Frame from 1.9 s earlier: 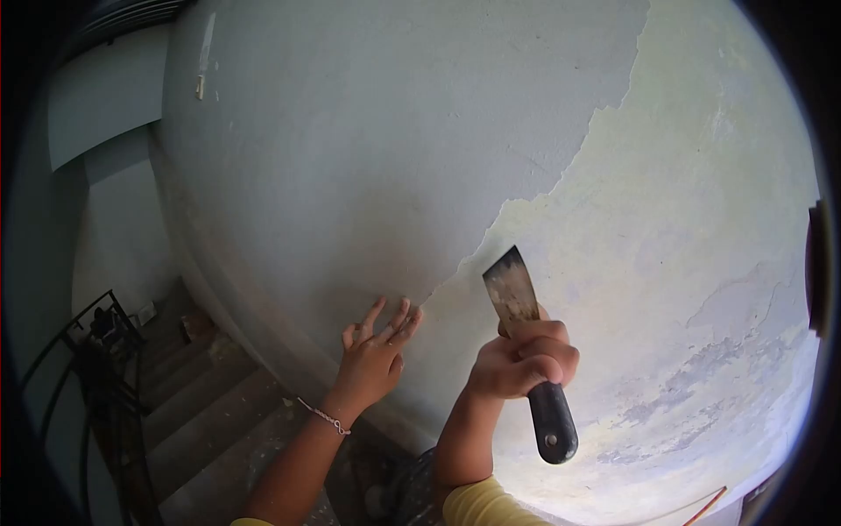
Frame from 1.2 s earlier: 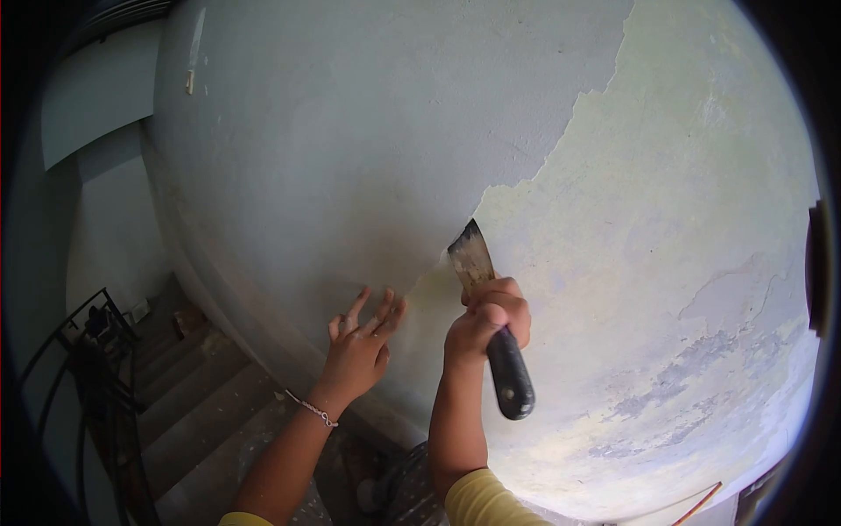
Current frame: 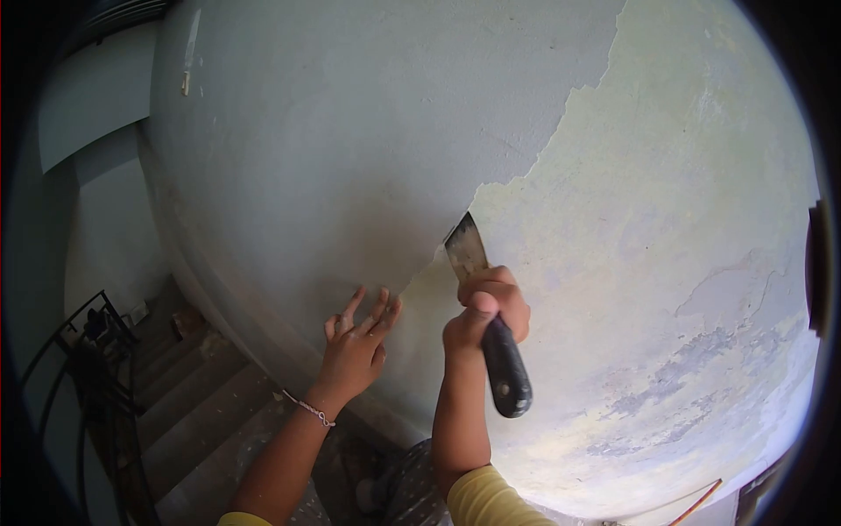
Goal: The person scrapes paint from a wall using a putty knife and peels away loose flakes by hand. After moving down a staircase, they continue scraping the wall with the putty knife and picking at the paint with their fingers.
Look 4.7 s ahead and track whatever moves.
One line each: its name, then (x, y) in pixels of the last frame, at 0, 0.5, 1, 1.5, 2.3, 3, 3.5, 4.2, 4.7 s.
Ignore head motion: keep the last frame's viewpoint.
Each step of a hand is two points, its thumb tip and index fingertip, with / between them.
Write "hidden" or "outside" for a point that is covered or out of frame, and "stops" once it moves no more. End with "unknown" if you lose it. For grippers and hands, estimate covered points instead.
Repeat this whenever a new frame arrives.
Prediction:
putty knife with black handle: (488, 308) (498, 309) (543, 354) (610, 385) (532, 294) (528, 296) (570, 308) (634, 359) (642, 369)
left hand: (376, 344)/(401, 302) (378, 345)/(395, 300) (381, 343)/(399, 299) (410, 322)/(410, 282) (452, 274)/(449, 218) (413, 274)/(400, 227) (434, 281)/(423, 235) (474, 211)/(476, 198) (465, 209)/(464, 204)
right hand: (478, 301)/(476, 291) (515, 319)/(489, 302) (601, 351)/(552, 354) (646, 391)/(640, 357) (524, 281)/(526, 280) (511, 283)/(521, 286) (569, 304)/(579, 307) (640, 361)/(647, 363) (645, 369)/(653, 371)

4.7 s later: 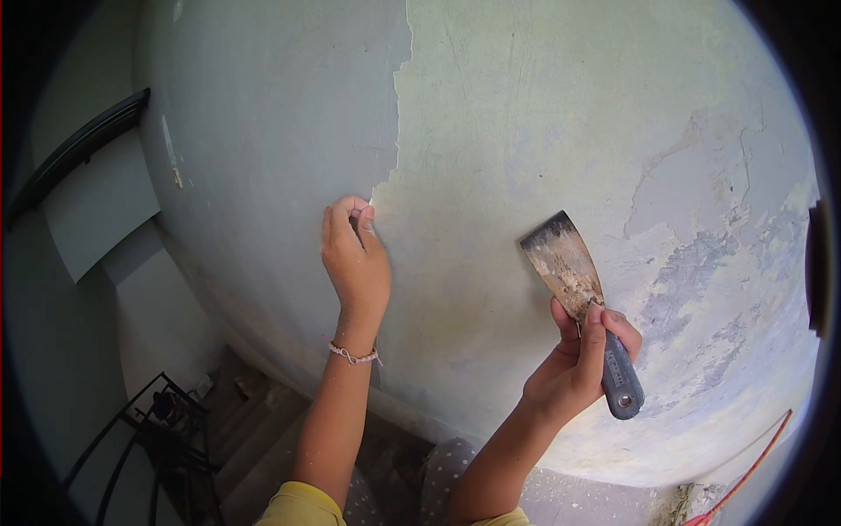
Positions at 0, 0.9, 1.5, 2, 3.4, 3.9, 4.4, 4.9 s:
putty knife with black handle: (591, 313) (535, 315) (422, 302) (411, 301) (484, 308) (500, 310) (505, 313) (510, 313)
left hand: (369, 212)/(365, 209) (338, 267)/(344, 245) (348, 284)/(332, 252) (340, 298)/(328, 266) (374, 243)/(353, 234) (370, 238)/(364, 236) (376, 238)/(377, 234) (370, 240)/(361, 241)
right hand: (597, 312)/(609, 312) (528, 308)/(538, 314) (401, 290)/(404, 291) (398, 290)/(394, 287) (466, 294)/(472, 293) (478, 301)/(486, 294) (483, 301)/(492, 296) (488, 301)/(496, 297)

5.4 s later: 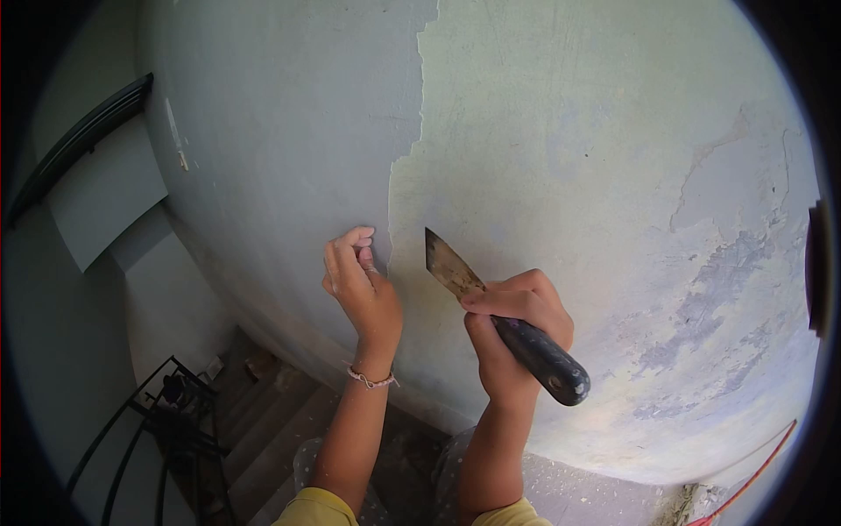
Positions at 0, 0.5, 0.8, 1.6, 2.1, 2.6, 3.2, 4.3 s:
putty knife with black handle: (495, 316) (422, 305) (415, 328) (412, 317) (407, 321) (416, 332) (420, 321) (416, 342)
left hand: (358, 255)/(364, 235) (345, 299)/(347, 264) (333, 315)/(337, 273) (350, 323)/(344, 273) (351, 320)/(343, 270) (355, 325)/(343, 271) (361, 326)/(345, 273) (368, 310)/(344, 273)
right hand: (469, 303)/(474, 299) (409, 292)/(404, 290) (398, 304)/(393, 313) (396, 298)/(388, 300) (396, 295)/(388, 303) (397, 303)/(394, 319) (397, 296)/(395, 313) (402, 311)/(398, 331)

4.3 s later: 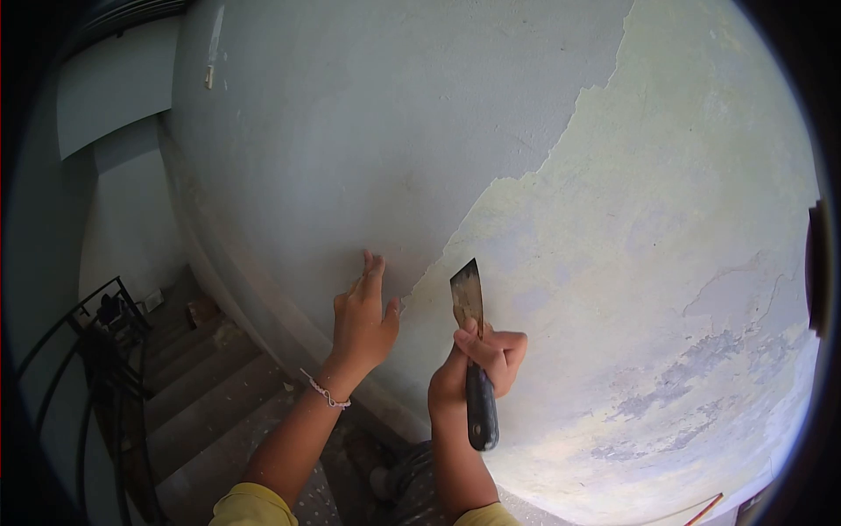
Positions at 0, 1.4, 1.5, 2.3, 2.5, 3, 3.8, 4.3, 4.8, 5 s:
putty knife with black handle: (474, 354) (470, 344) (460, 327) (555, 369) (557, 369) (555, 368) (531, 356) stops
left hand: (392, 304)/(380, 260) (382, 302)/(377, 260) (383, 302)/(378, 260) (432, 262)/(418, 254) (431, 259)/(420, 255) (435, 258)/(433, 257) (430, 261)/(413, 252) (429, 266)/(424, 262) (427, 266)/(427, 258) (432, 260)/(430, 253)
right hand: (466, 320)/(460, 340) (457, 311)/(456, 330) (456, 304)/(453, 321) (549, 342)/(543, 356) (556, 340)/(551, 356) (554, 340)/(549, 355) (518, 320)/(520, 339) stops

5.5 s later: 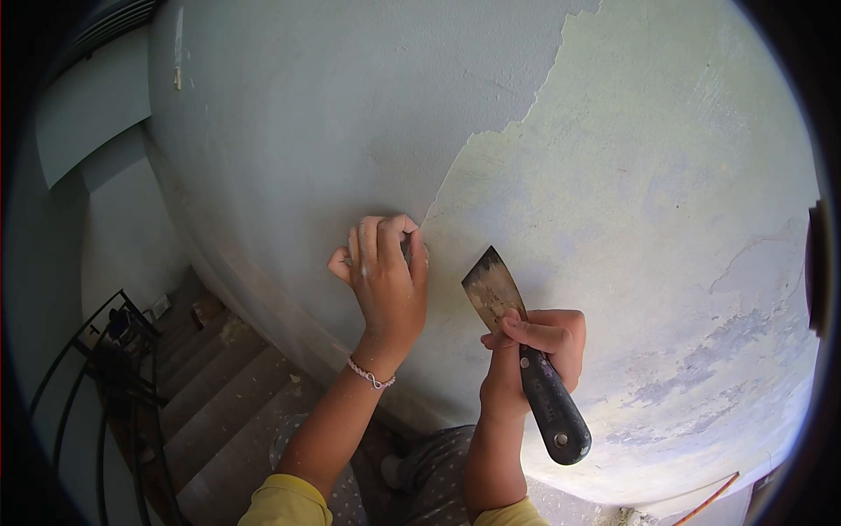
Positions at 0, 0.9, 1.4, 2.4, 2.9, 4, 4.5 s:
putty knife with black handle: (527, 350) (630, 263) (607, 205) (640, 168) (712, 287) (685, 217) (650, 161)
left hand: (412, 235)/(411, 226) (453, 299)/(412, 240) unknown
right hand: (503, 311)/(510, 326) (609, 203)/(606, 224) (587, 150)/(582, 173) (606, 106)/(605, 118) (703, 236)/(661, 259) (732, 159)/(666, 147) (653, 81)/(613, 99)

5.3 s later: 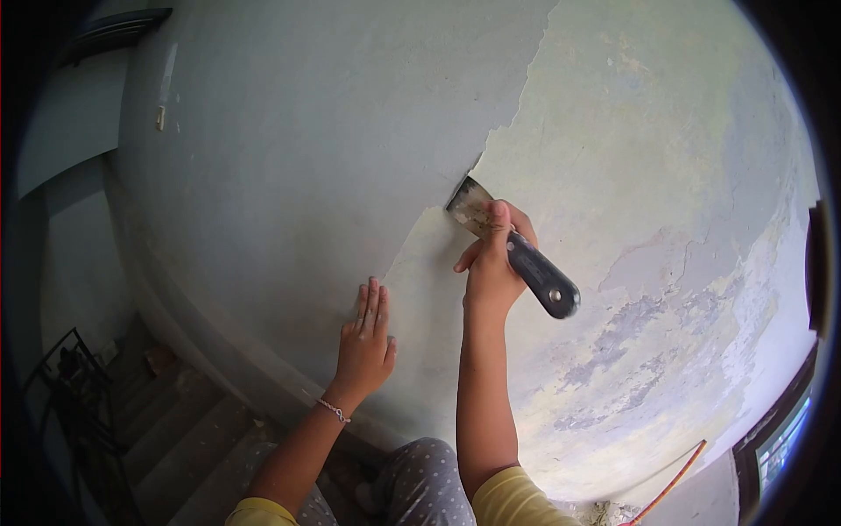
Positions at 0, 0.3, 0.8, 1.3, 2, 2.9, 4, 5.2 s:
putty knife with black handle: (509, 242) (502, 248) (514, 284) (490, 261) (483, 259) (492, 271) (540, 252) (529, 262)
right hand: (502, 200)/(487, 206) (493, 208)/(478, 216) (519, 248)/(504, 240) (481, 223)/(475, 229) (463, 218)/(457, 229) (487, 231)/(477, 230) (539, 202)/(520, 202) (538, 216)/(520, 214)

